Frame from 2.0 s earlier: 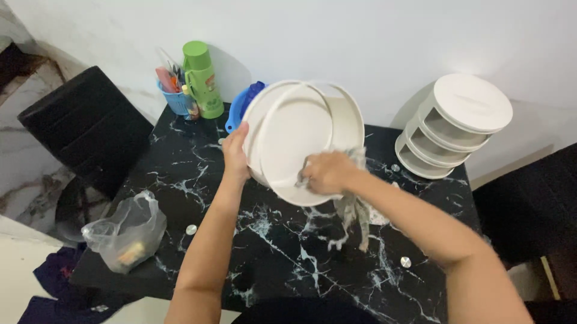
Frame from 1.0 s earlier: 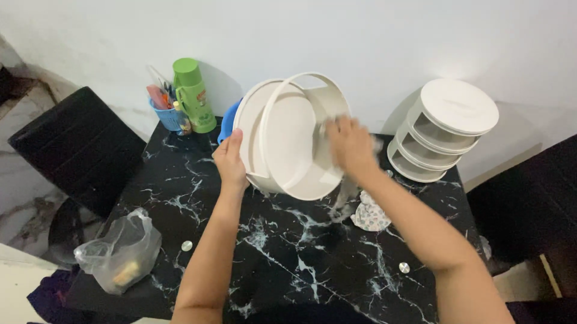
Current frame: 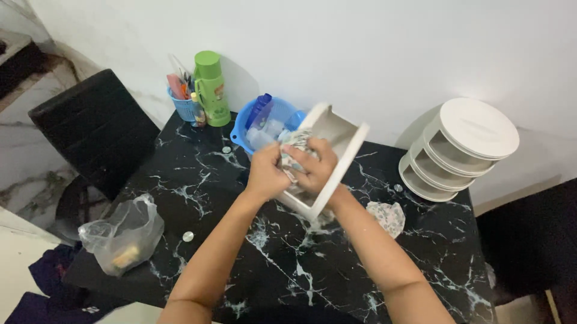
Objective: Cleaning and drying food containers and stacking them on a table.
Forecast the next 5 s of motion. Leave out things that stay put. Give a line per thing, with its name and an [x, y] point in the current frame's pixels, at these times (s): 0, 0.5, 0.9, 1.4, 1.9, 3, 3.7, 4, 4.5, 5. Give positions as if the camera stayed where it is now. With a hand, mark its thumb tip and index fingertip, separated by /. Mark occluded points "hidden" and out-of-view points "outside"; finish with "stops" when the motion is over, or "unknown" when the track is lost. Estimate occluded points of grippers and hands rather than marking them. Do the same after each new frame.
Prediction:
round white container tier: [323, 160] [321, 174] [319, 158] [309, 162] [293, 153] [300, 142] [280, 147] [297, 131] [309, 111] [345, 109]
large patterned cloth: [299, 167] [315, 186] [310, 183] [339, 185] [333, 201] [311, 212] [380, 189] [341, 163] [314, 171] [345, 204]
left hand: [292, 173]/[292, 155] [290, 177]/[279, 173] [289, 173]/[285, 172] [284, 161]/[277, 161] [297, 171]/[301, 162] [265, 153]/[264, 147] [238, 158]/[252, 140] [261, 152]/[272, 141] [291, 142]/[297, 135] [300, 133]/[314, 128]
right hand: [296, 158]/[300, 140] [293, 160]/[294, 150] [316, 140]/[319, 130] [359, 155]/[348, 151] [313, 139]/[318, 136] [315, 197]/[312, 180] [371, 171]/[371, 160] [324, 159]/[337, 143] [328, 142]/[362, 119] [397, 124]/[375, 107]

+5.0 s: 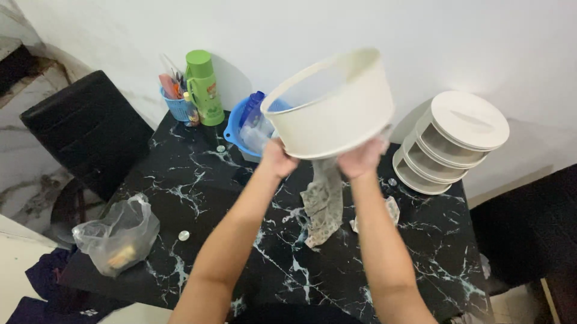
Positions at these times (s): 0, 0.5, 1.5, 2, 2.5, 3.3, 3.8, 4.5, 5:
round white container tier: [330, 106] [311, 57] [359, 113] [374, 120] [387, 135] [340, 151] [339, 131] [305, 222] [276, 169]
large patterned cloth: [325, 198] [293, 227] [293, 227] [303, 220] [314, 201] [279, 159] [288, 174] [311, 204] [323, 220]
left hand: [286, 131]/[301, 126] [285, 103]/[289, 99] [300, 152]/[298, 129] [303, 239]/[297, 238] [293, 173]/[307, 177] [290, 120]/[262, 78] [314, 155]/[300, 127] [271, 185]/[278, 178] [234, 168]/[240, 159]
right hand: [380, 119]/[358, 103] [320, 176]/[294, 193] [388, 129]/[346, 124] [380, 138]/[339, 137] [390, 153]/[350, 151] [353, 157]/[325, 159] [361, 147]/[334, 138] [344, 170]/[329, 177] [365, 181]/[347, 181]

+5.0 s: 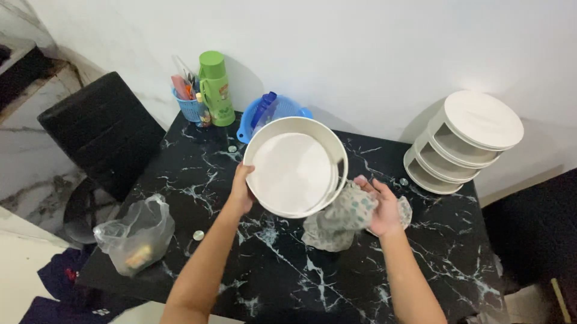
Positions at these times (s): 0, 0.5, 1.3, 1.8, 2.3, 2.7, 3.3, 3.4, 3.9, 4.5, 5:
round white container tier: [295, 167] [275, 181] [329, 181] [344, 159] stops
large patterned cloth: [338, 219] [326, 251] stops
clear curved plastic sliding door: [275, 110] [275, 110] [275, 110] [291, 105] [346, 124] [344, 157] [336, 186] [337, 185] [332, 190] [333, 196] [342, 191]
left hand: [253, 167]/[258, 158] [244, 194]/[240, 190] [299, 183]/[294, 182] [291, 133]/[270, 113] [312, 151]/[317, 126] [323, 172]/[333, 155] [307, 188]/[295, 183] [305, 184]/[301, 180] [312, 189]/[302, 177] [309, 185]/[293, 177] [309, 185]/[293, 178]
right hand: [380, 180]/[361, 180] [341, 215]/[346, 218] [357, 193]/[361, 181] [374, 194]/[381, 189] [375, 166]/[371, 164] [362, 172]/[368, 154] [357, 187]/[357, 189] [355, 191]/[354, 192] [325, 196]/[316, 191] [327, 214]/[322, 211] [341, 217]/[337, 205]

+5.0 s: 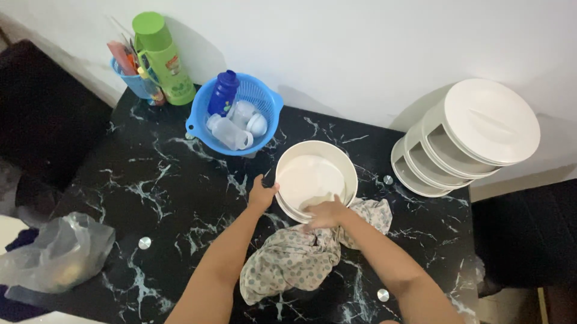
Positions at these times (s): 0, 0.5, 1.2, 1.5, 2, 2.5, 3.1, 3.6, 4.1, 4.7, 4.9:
round white container tier: [316, 180] [322, 176] [310, 211] stops
large patterned cloth: [290, 261] [290, 261] [290, 261] [296, 253] [269, 287] stops
small patterned cloth: [370, 219] [370, 219] [370, 219] [354, 232] [322, 271] stops
lidded stack of white containers: [466, 138] [466, 138] [466, 138] [466, 138] [466, 138] [471, 136] [495, 134] [394, 136] [341, 156] [346, 147] [343, 145]
left hand: [278, 185]/[261, 173] [287, 177]/[278, 167] [296, 188]/[273, 165] [312, 219]/[298, 204] [364, 191]/[358, 204] [386, 128]/[379, 129] [390, 119]/[391, 126] [294, 113]/[313, 110] [274, 136]/[288, 134] [280, 141]/[290, 135] [278, 143]/[284, 135]
right hand: [308, 232]/[307, 213] [342, 194]/[349, 182] [347, 189]/[368, 179] [342, 231]/[352, 217] [435, 192]/[430, 191] [474, 159]/[442, 157] [512, 155]/[476, 147] [433, 130]/[393, 119] [398, 151]/[361, 143] [392, 138]/[362, 133] [389, 136]/[358, 132]

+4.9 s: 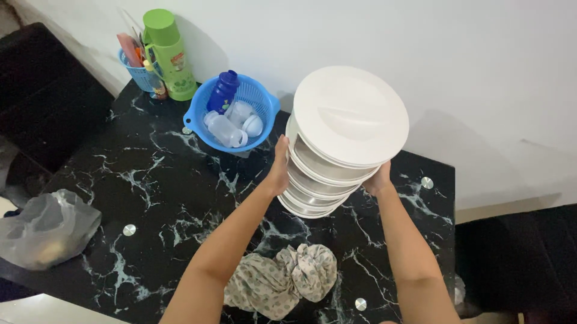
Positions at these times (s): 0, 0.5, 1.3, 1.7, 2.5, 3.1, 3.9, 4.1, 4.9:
lidded stack of white containers: [343, 134] [344, 133] [343, 134] [339, 137] [333, 139] [328, 135] [323, 131] [323, 130] [317, 135]
left hand: [282, 139]/[288, 134] [284, 140]/[284, 135] [280, 145]/[285, 139] [278, 179]/[274, 169] [277, 183]/[274, 170] [276, 181]/[276, 168] [276, 187]/[269, 161] [277, 188]/[269, 165] [271, 187]/[263, 172]
right hand: [385, 141]/[357, 137] [384, 142]/[360, 139] [384, 143]/[357, 143] [357, 179]/[347, 185] [353, 181]/[347, 183] [345, 193]/[344, 183] [351, 183]/[344, 181] [350, 176]/[342, 177] [349, 175]/[342, 181]

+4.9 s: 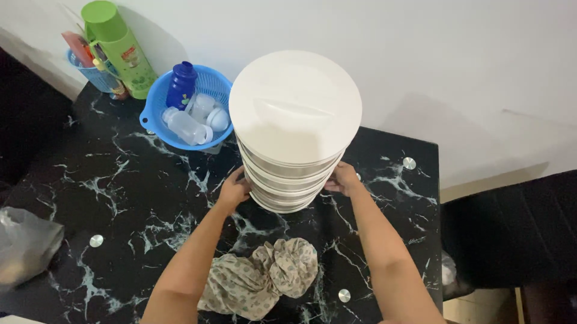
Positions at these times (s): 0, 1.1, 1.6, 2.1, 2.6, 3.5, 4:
lidded stack of white containers: [292, 123] [300, 123] [302, 121] [305, 120] [306, 118] [314, 116] [315, 117]
left hand: [251, 181]/[242, 166] [255, 181]/[250, 164] [250, 165]/[253, 170] [258, 172]/[255, 161] [259, 172]/[255, 162] [253, 178]/[246, 152] [260, 166]/[252, 156]
right hand: [330, 161]/[324, 167] [329, 165]/[326, 163] [329, 178]/[328, 169] [326, 184]/[322, 172] [327, 185]/[330, 169] [323, 189]/[331, 174] [339, 174]/[340, 167]

